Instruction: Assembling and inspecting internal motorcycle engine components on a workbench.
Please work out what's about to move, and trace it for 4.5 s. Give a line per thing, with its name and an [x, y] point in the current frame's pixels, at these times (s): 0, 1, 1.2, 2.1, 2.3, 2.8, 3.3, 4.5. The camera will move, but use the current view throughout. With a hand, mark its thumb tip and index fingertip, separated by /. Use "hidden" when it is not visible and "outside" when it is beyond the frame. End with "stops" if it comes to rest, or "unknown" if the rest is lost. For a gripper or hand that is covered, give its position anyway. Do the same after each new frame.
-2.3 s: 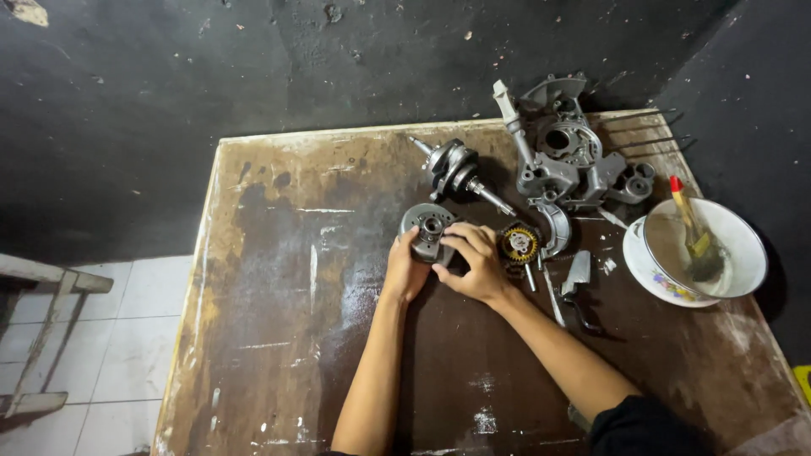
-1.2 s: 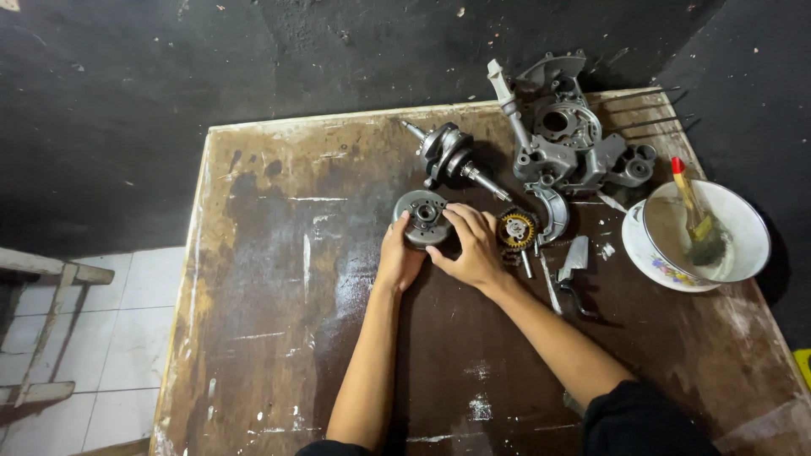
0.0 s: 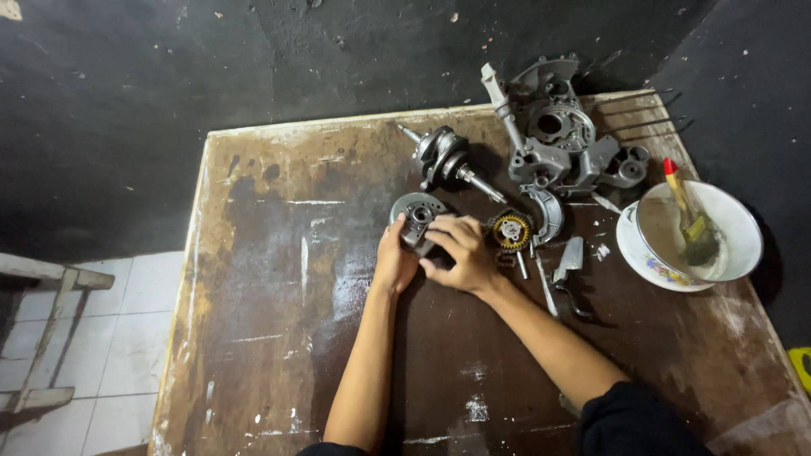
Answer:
right hand: [425, 261]/[429, 235] [426, 262]/[430, 232] [424, 263]/[430, 234] [421, 268]/[425, 235] [423, 264]/[429, 232] [426, 254]/[437, 223] [430, 249]/[442, 219] [425, 256]/[436, 226]

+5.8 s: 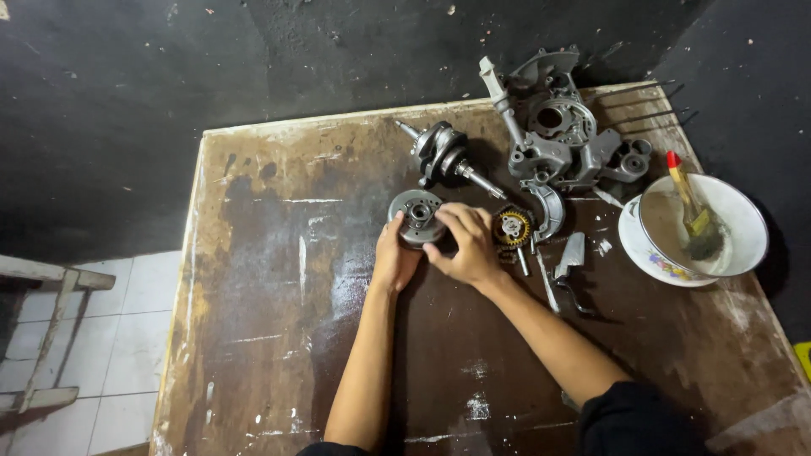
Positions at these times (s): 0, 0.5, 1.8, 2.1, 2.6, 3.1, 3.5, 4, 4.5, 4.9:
right hand: [427, 246]/[439, 215] [421, 258]/[427, 230] [431, 259]/[430, 231] [433, 249]/[433, 228] [426, 254]/[428, 228] [428, 246]/[430, 227] [429, 247]/[432, 224] [422, 258]/[427, 228] [426, 255]/[428, 229] [431, 244]/[437, 218]

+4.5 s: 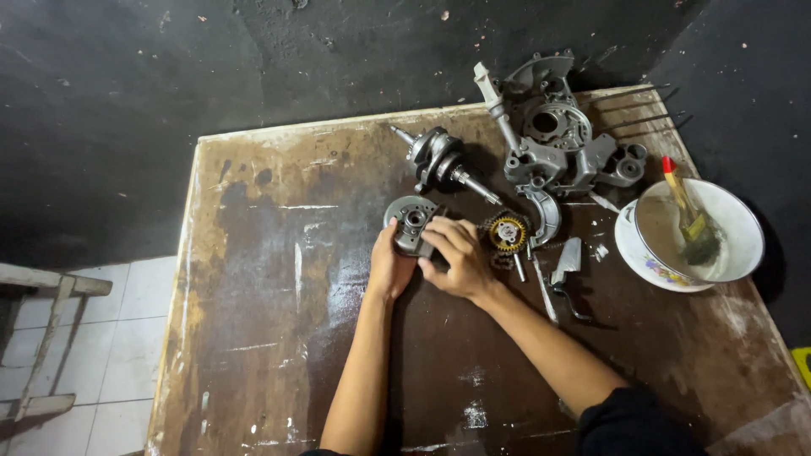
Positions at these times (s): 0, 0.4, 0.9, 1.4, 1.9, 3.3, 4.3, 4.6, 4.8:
small piece of grey sandpaper: [427, 250] [429, 239] [427, 243] [426, 248] [430, 245] [424, 249] [430, 241] [430, 240] [433, 234]
right hand: [422, 260]/[424, 234] [427, 249]/[433, 223] [425, 254]/[429, 230] [421, 259]/[426, 231] [423, 259]/[429, 232] [420, 262]/[425, 233] [425, 253]/[432, 225] [420, 258]/[430, 222] [426, 242]/[438, 212]

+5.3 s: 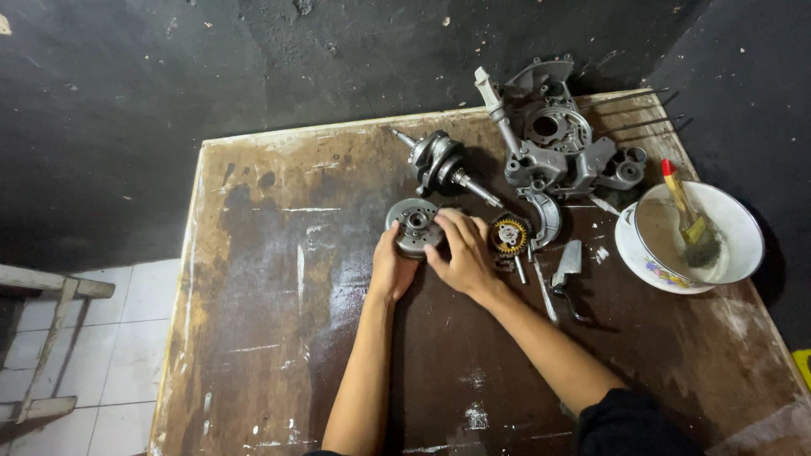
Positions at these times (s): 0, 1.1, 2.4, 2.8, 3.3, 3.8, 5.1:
right hand: [429, 245]/[437, 219] [431, 242]/[439, 219] [419, 265]/[426, 234] [424, 254]/[437, 216] [422, 264]/[430, 230] stops

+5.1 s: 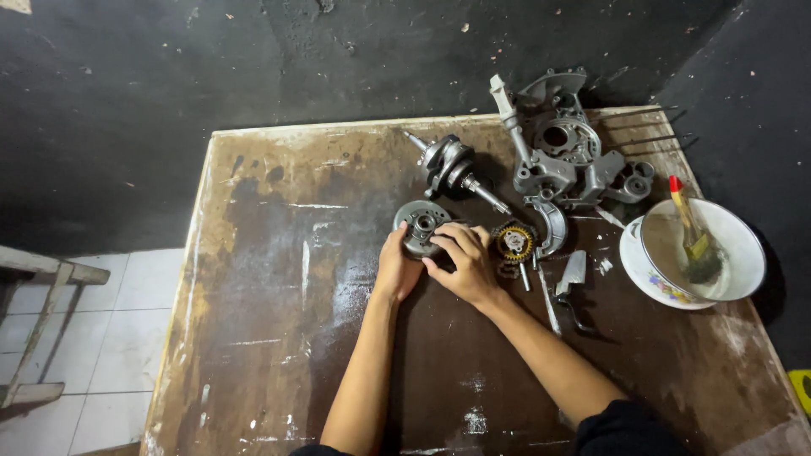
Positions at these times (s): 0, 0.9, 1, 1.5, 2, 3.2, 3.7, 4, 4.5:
right hand: [426, 263]/[433, 239] [428, 261]/[441, 233] [427, 261]/[438, 234] [427, 262]/[431, 241] [424, 261]/[440, 224] [427, 259]/[441, 234] [425, 269]/[428, 242] [425, 270]/[430, 244] [429, 262]/[438, 235]

